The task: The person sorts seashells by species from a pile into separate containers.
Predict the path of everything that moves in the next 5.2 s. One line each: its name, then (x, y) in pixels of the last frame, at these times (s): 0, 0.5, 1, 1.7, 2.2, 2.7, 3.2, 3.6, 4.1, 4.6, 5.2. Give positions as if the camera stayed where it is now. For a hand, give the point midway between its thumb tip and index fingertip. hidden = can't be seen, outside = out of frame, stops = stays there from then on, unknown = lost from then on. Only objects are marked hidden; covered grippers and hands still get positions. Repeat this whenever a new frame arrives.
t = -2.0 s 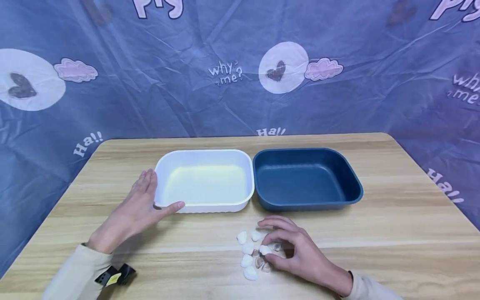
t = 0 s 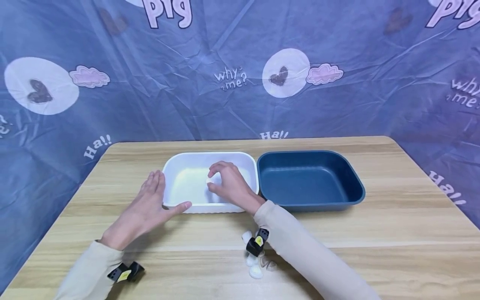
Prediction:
white seashell: (260, 235) (260, 235) (260, 235) (260, 235) (260, 235) (261, 235) (262, 238) (245, 228) (228, 199) (218, 184) (219, 190)
right hand: (212, 182) (218, 172) (237, 184) (256, 224) (260, 235) (262, 240) (263, 245) (248, 234) (230, 204) (221, 187) (226, 174)

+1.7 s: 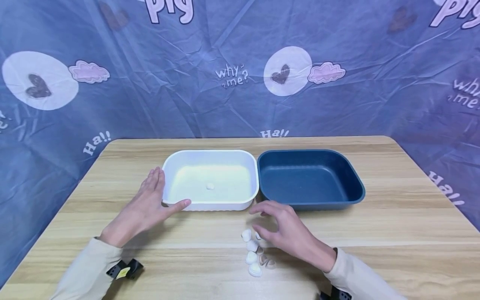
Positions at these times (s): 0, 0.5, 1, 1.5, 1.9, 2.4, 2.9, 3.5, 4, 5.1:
white seashell: (258, 236) (258, 236) (261, 233) (262, 237) (246, 226) (227, 197) (217, 182) (218, 190) stops
right hand: (256, 223) (261, 233) (262, 238) (264, 243) (248, 232) (230, 202) (222, 185) (227, 172) (236, 197) (257, 248)

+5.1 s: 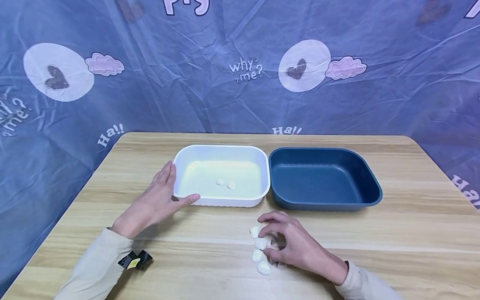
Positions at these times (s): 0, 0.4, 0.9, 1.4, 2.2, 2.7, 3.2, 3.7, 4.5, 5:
white seashell: (261, 243) (262, 246) (260, 245) (247, 228) (233, 183) (230, 174) stops
right hand: (267, 248) (267, 252) (264, 251) (252, 234) (235, 186) (233, 176) (235, 170) (249, 172) (264, 211) (262, 254)

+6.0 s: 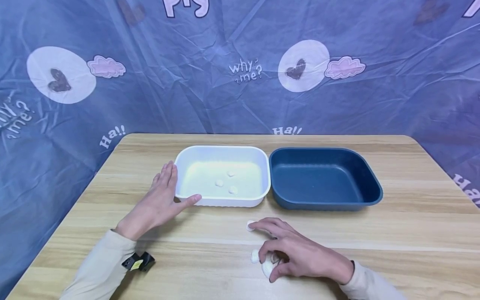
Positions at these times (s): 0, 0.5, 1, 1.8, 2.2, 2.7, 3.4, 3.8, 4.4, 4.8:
large white seashell: (268, 268) (266, 262) (260, 246) (242, 206) (233, 187) (228, 177) (230, 181) stops
right hand: (272, 278) (269, 271) (265, 253) (246, 209) (235, 191) (230, 180) (231, 173) (235, 171) (241, 183) (246, 193)

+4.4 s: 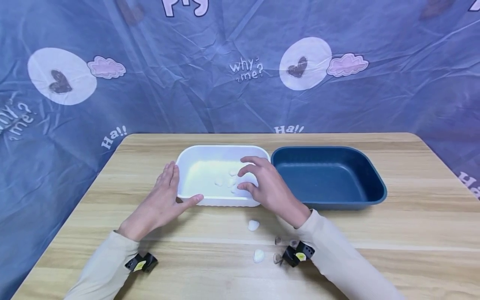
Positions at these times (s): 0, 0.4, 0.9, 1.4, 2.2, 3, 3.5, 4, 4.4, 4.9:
white seashell: (259, 255) (259, 255) (259, 255) (259, 255) (259, 258) (262, 259) (261, 259) (255, 252) (252, 215) (236, 187)
right hand: (243, 183) (248, 193) (252, 207) (259, 240) (262, 264) (267, 268) (263, 268) (260, 258) (256, 220) (238, 191)

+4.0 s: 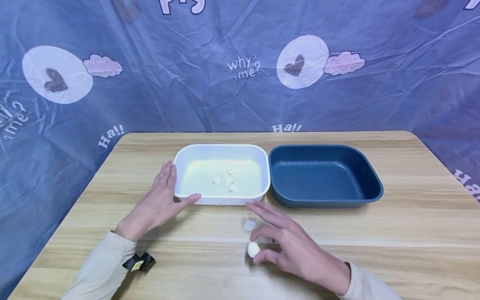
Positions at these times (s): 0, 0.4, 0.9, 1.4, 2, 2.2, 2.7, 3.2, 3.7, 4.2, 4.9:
white seashell: (253, 249) (250, 213) (234, 185) (223, 177) (219, 175) (221, 183) stops
right hand: (258, 255) (254, 218) (236, 189) (225, 180) (221, 176) (223, 175) (237, 175) (252, 200) (250, 216) (257, 229) (252, 236)

